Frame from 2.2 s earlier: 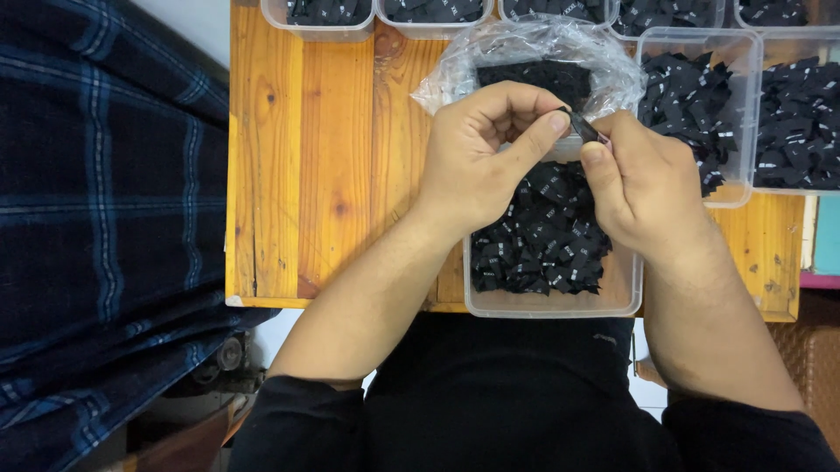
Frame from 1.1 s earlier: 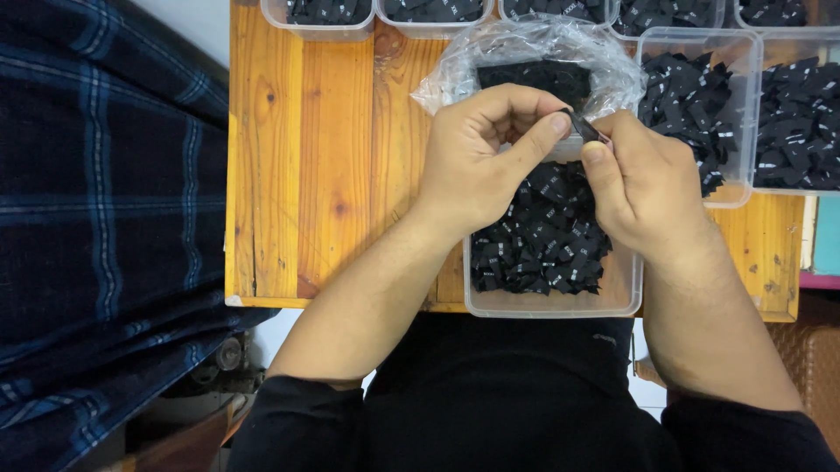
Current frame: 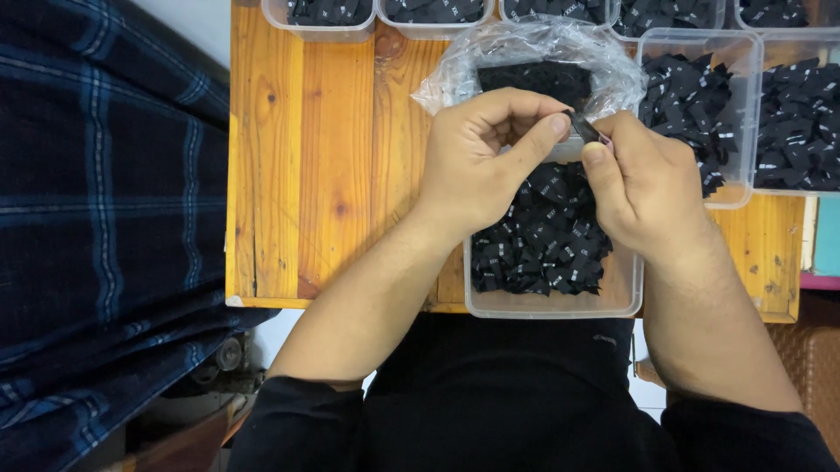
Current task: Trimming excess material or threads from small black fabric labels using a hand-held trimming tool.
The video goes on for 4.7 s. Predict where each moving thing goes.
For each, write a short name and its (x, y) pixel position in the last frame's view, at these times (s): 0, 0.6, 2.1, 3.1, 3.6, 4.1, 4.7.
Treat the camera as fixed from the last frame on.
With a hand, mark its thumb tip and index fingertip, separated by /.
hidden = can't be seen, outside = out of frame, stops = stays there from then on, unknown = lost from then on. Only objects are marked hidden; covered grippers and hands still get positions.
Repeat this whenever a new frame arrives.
small black fabric label: (568, 111) (567, 113) (565, 112) (569, 118) (563, 116) (558, 105) (528, 79)
left hand: (564, 122)/(568, 115) (563, 123)/(566, 116) (561, 121)/(564, 117) (567, 128)/(568, 123) (560, 122)/(564, 120) (555, 113)/(559, 105) (529, 90)/(527, 67)
right hand: (595, 145)/(596, 147) (596, 144)/(597, 147) (593, 142)/(597, 146) (595, 145)/(594, 145) (591, 142)/(596, 152) (600, 133)/(605, 149) (588, 131)/(587, 86)

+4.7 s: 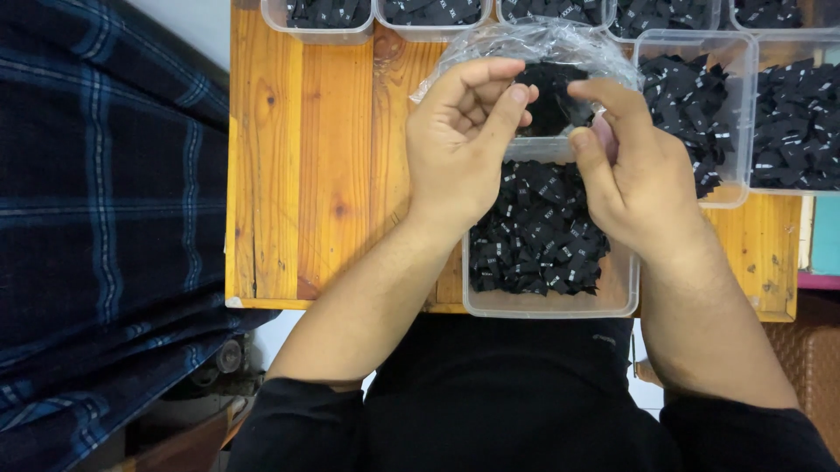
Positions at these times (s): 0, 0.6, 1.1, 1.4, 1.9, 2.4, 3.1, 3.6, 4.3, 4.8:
pink-handled thread snips: (601, 130) (594, 137) (607, 132) (616, 132) (608, 131) (606, 135) (615, 145) (619, 145) (669, 134) (664, 143)
small black fabric label: (524, 80) (533, 84) (544, 93) (556, 97) (535, 78) (545, 83) hidden hidden hidden hidden
left hand: (525, 91)/(522, 69) (523, 95)/(530, 77) (541, 106)/(533, 72) (541, 111)/(545, 76) (518, 93)/(514, 69) (531, 98)/(525, 66) outside outside (493, 180)/(538, 186) (554, 158)/(584, 124)
right hand: (584, 132)/(583, 87) (568, 141)/(580, 108) (565, 135)/(586, 121) (583, 125)/(587, 109) (588, 131)/(602, 99) (564, 142)/(584, 92) (576, 138)/(596, 136) (586, 138)/(589, 132) (633, 118)/(621, 114) (616, 133)/(611, 119)

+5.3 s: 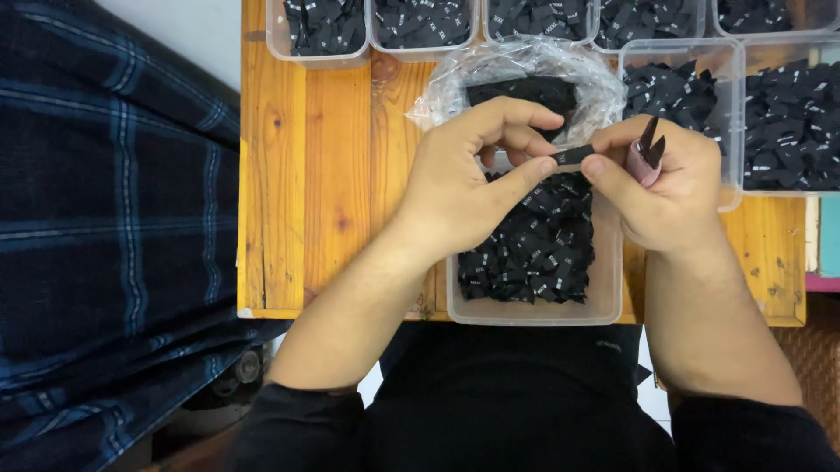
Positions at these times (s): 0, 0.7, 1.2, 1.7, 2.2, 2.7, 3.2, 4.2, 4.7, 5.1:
pink-handled thread snips: (644, 157) (638, 155) (641, 151) (642, 147) (582, 150) (577, 153) (579, 155) (588, 142) (614, 134) (613, 142)
small black fabric label: (572, 155) (569, 148) (569, 148) (564, 139) (528, 117) (529, 122) (532, 121) (406, 43) (421, 42) hidden
left hand: (554, 161)/(559, 124) (556, 152)/(561, 148) (560, 151)/(570, 147) (561, 149)/(564, 136) (529, 126)/(532, 122) (531, 133)/(535, 131) (536, 133)/(537, 131) (404, 52)/(409, 34) (418, 61)/(418, 35) (409, 56)/(404, 51)
right hand: (586, 154)/(591, 155) (583, 146)/(582, 148) (580, 140)/(586, 139) (584, 135)/(587, 136) (571, 158)/(558, 155) (567, 160)/(559, 154) (570, 159)/(564, 160) (565, 148)/(585, 105) (581, 134)/(600, 63) (589, 133)/(590, 116)

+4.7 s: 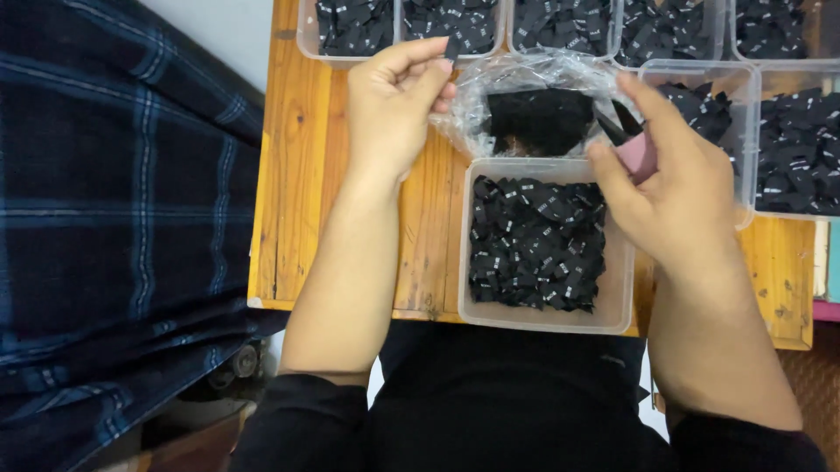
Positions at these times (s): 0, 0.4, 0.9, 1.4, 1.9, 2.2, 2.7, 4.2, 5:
pink-handled thread snips: (633, 147) (630, 156) (622, 160) (621, 161) (659, 173) (657, 181) (655, 179) (605, 184) (606, 191)
small black fabric label: hidden hidden hidden hidden (559, 176) (572, 167) (582, 167) (561, 155) (561, 162)
left hand: (446, 66)/(448, 41) (438, 61)/(433, 56) (471, 80)/(484, 69) (527, 203)/(531, 226) (552, 177)/(567, 172) (552, 175)/(567, 161) (575, 174)/(583, 161) (551, 159)/(554, 158) (553, 164)/(556, 166)
right hand: (600, 146)/(622, 78) (607, 145)/(609, 129) (601, 146)/(599, 108) (599, 143)/(597, 110) (611, 155)/(601, 141) (593, 178)/(597, 163) (591, 169)/(597, 166) (590, 191)/(599, 159) (586, 199)/(594, 169)

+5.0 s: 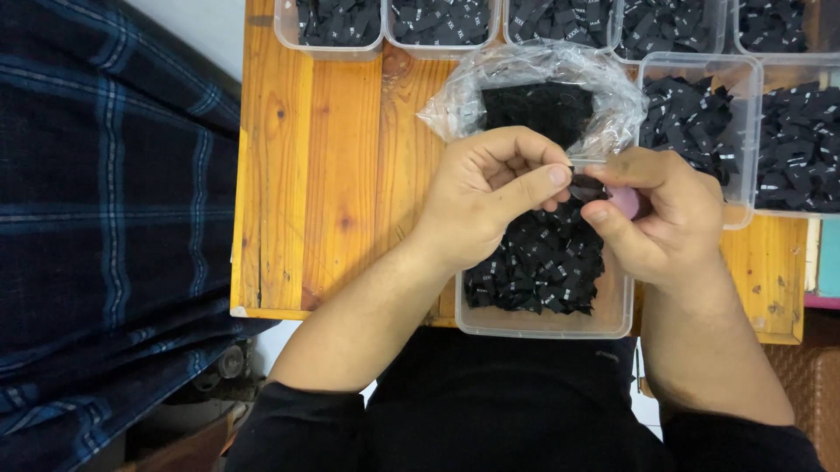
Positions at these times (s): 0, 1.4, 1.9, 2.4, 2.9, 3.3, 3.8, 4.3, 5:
pink-handled thread snips: (613, 197) (620, 193) (620, 192) (623, 186) (619, 184) (616, 181) (616, 183) (613, 181) (606, 171)
small black fabric label: (572, 170) (571, 165) (569, 163) (567, 160) (557, 143) (565, 151) (567, 156) (564, 154) (558, 146)
left hand: (564, 173)/(566, 175) (566, 173)/(565, 168) (564, 171)/(566, 164) (560, 167)/(562, 162) (552, 151)/(558, 144) (564, 160)/(567, 148) (567, 163)/(571, 154) (561, 161)/(567, 156) (552, 151)/(556, 151)
right hand: (592, 205)/(599, 173) (595, 197)/(608, 169) (595, 194)/(605, 166) (600, 183)/(611, 164) (596, 183)/(609, 160) (595, 180)/(607, 158) (596, 180)/(607, 158) (590, 177)/(600, 157) (584, 168)/(589, 159)

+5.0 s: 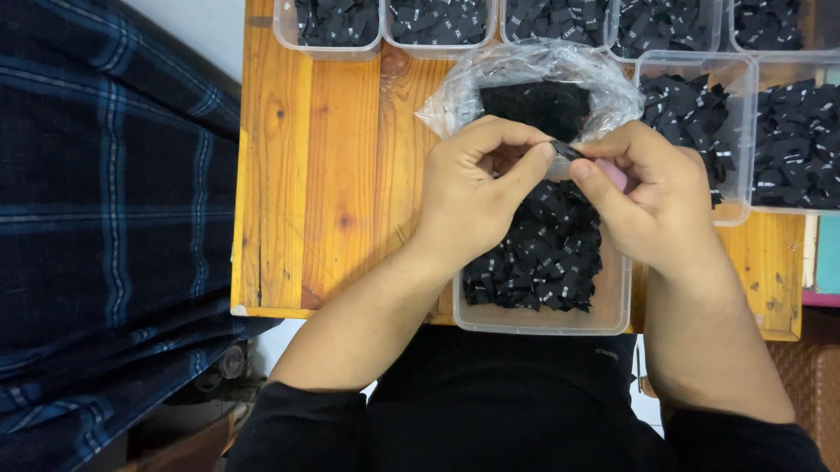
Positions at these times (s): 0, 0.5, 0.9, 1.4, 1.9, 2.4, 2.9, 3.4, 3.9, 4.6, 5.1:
pink-handled thread snips: (601, 168) (600, 166) (605, 149) (611, 150) (610, 138) (639, 164) (654, 158) (647, 164) (646, 167) (711, 54) (666, 11)
small black fabric label: (553, 143) (551, 141) (553, 132) (538, 130) (540, 132) (575, 152) (580, 155) (582, 156) (585, 159) hidden hidden
left hand: (547, 148)/(551, 147) (549, 147)/(551, 147) (549, 140)/(552, 131) (542, 138)/(533, 130) (541, 140)/(541, 130) (568, 163)/(563, 153) (570, 166)/(571, 150) (575, 164)/(576, 158) (576, 166)/(582, 152) (511, 265)/(546, 281) (481, 313)/(509, 303)
right hand: (579, 165)/(585, 156) (578, 162)/(583, 159) (596, 148)/(600, 140) (596, 148)/(594, 118) (607, 140)/(594, 109) (589, 154)/(586, 141) (601, 146)/(603, 151) (596, 150)/(596, 152) (592, 159)/(598, 159) (662, 46)/(667, 64) (638, 4)/outside

